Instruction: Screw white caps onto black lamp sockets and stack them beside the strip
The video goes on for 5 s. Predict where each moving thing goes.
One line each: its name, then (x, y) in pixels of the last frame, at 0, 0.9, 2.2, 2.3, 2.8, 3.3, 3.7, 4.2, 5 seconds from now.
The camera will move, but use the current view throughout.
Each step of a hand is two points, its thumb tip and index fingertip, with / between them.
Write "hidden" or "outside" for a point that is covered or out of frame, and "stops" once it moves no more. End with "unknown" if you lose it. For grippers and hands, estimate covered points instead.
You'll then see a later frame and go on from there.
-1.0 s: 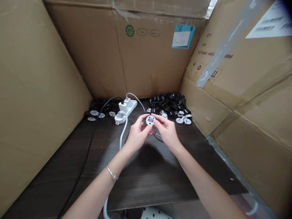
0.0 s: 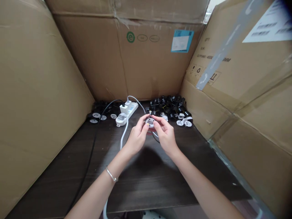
black lamp socket with white cap: (150, 122) (97, 103) hidden hidden hidden hidden hidden hidden hidden
black lamp socket with white cap: hidden hidden (145, 127) (145, 128) (145, 129) (145, 126) (94, 98) (94, 100) hidden
left hand: (149, 124)/(150, 116) (103, 108)/(105, 103) (148, 131)/(147, 119) (147, 131)/(147, 120) (147, 133)/(145, 122) (144, 129)/(145, 119) (99, 112)/(99, 95) (89, 108)/(97, 104) (87, 111)/(89, 109)
right hand: (155, 122)/(152, 117) (164, 118)/(165, 106) (148, 126)/(146, 122) (148, 126)/(146, 122) (148, 127)/(146, 125) (149, 126)/(145, 120) (164, 117)/(159, 113) (158, 122)/(154, 116) (153, 125)/(149, 119)

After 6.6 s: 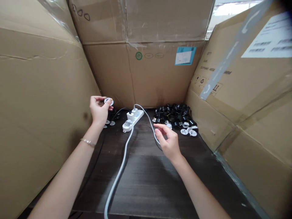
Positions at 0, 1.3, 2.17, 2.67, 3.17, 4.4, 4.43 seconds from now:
black lamp socket with white cap: (109, 102) (149, 131) (149, 131) (94, 100) (119, 113) hidden hidden
left hand: (111, 100)/(104, 98) (151, 135)/(151, 124) (149, 135)/(152, 123) (99, 104)/(98, 92) (119, 117)/(126, 115) (148, 128)/(151, 126) (147, 128)/(150, 127)
right hand: (157, 130)/(154, 126) (151, 133)/(151, 129) (152, 134)/(150, 126) (159, 129)/(157, 120) (160, 128)/(160, 120) (181, 114)/(181, 108) (181, 112)/(179, 107)

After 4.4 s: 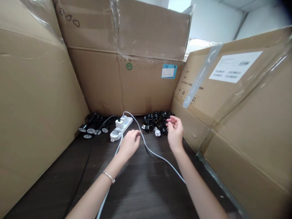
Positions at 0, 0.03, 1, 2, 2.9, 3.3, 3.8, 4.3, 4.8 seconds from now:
black lamp socket: hidden hidden (168, 103) (140, 133) (138, 132) (139, 134) (141, 135) stops
round white cap: hidden hidden (166, 109) (136, 146) (134, 144) (142, 141) (144, 137) stops
left hand: (139, 137)/(142, 135) (137, 137)/(140, 136) (133, 136)/(136, 136) (140, 132)/(141, 126) (136, 128)/(138, 126) (137, 130)/(140, 130) (142, 132)/(144, 132) (143, 136)/(144, 131) (146, 139)/(145, 131)
right hand: (170, 122)/(169, 117) (169, 121)/(167, 116) (168, 100)/(167, 100) (141, 140)/(142, 128) (138, 146)/(136, 143) (145, 141)/(143, 140) (147, 136)/(148, 136) stops

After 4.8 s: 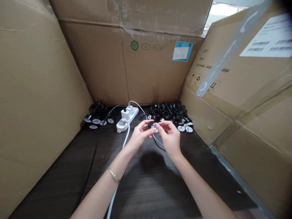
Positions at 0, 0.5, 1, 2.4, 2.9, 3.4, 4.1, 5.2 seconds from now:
black lamp socket: (152, 126) (153, 126) (153, 125) (152, 125) (153, 126) (153, 126) (153, 128) (152, 116)
round white cap: (155, 127) (155, 127) (153, 124) (152, 125) (154, 126) (154, 127) (154, 128) (152, 116)
left hand: (156, 129)/(155, 121) (158, 131)/(156, 122) (155, 126)/(155, 123) (154, 129)/(156, 123) (151, 125)/(154, 123) (151, 125)/(154, 122) (152, 126)/(154, 124) (151, 117)/(152, 117)
right hand: (157, 125)/(159, 125) (158, 125)/(160, 126) (158, 124)/(157, 120) (154, 127)/(154, 121) (154, 126)/(151, 125) (153, 129)/(154, 133) (155, 128)/(153, 133) (152, 115)/(152, 123)

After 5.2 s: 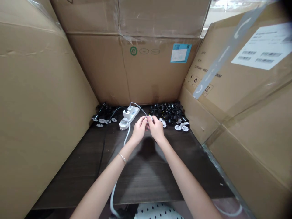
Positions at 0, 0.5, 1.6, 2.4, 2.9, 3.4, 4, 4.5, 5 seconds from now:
round white cap: (149, 119) (148, 122) (146, 124) stops
left hand: (147, 120)/(149, 119) (146, 122)/(148, 121) (143, 123)/(145, 123) (142, 122)/(144, 119) (143, 124)/(144, 118) (141, 122)/(143, 118) (144, 124)/(146, 119) stops
right hand: (148, 118)/(149, 124) (148, 121)/(148, 128) (149, 122)/(147, 126) (146, 123)/(147, 124) (145, 125)/(146, 119) (147, 124)/(144, 120) (149, 122)/(146, 119) (148, 124)/(146, 119) (149, 122)/(146, 119)

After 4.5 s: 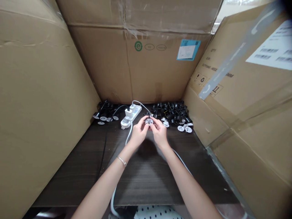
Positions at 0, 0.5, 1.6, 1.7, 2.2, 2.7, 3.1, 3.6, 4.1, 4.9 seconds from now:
black lamp socket: (149, 120) (148, 122) (149, 122) (149, 122) (104, 101) hidden hidden hidden hidden hidden
black lamp socket: hidden hidden hidden hidden hidden hidden (178, 120) (154, 115) (144, 128) (145, 124)
small white cap: hidden hidden hidden hidden hidden hidden hidden hidden (165, 125) (152, 123)
left hand: (148, 124)/(148, 116) (147, 122)/(149, 118) (147, 123)/(149, 119) (147, 124)/(150, 118) (108, 108)/(109, 102) (114, 114)/(114, 111) (100, 102)/(103, 98) (150, 122)/(151, 117) (144, 120)/(150, 124) (143, 121)/(147, 124)
right hand: (151, 124)/(149, 118) (153, 122)/(150, 118) (151, 123)/(149, 121) (152, 124)/(149, 119) (161, 120)/(162, 113) (187, 117)/(187, 112) (176, 120)/(176, 117) (155, 121)/(155, 118) (166, 127)/(163, 125) (152, 124)/(155, 122)

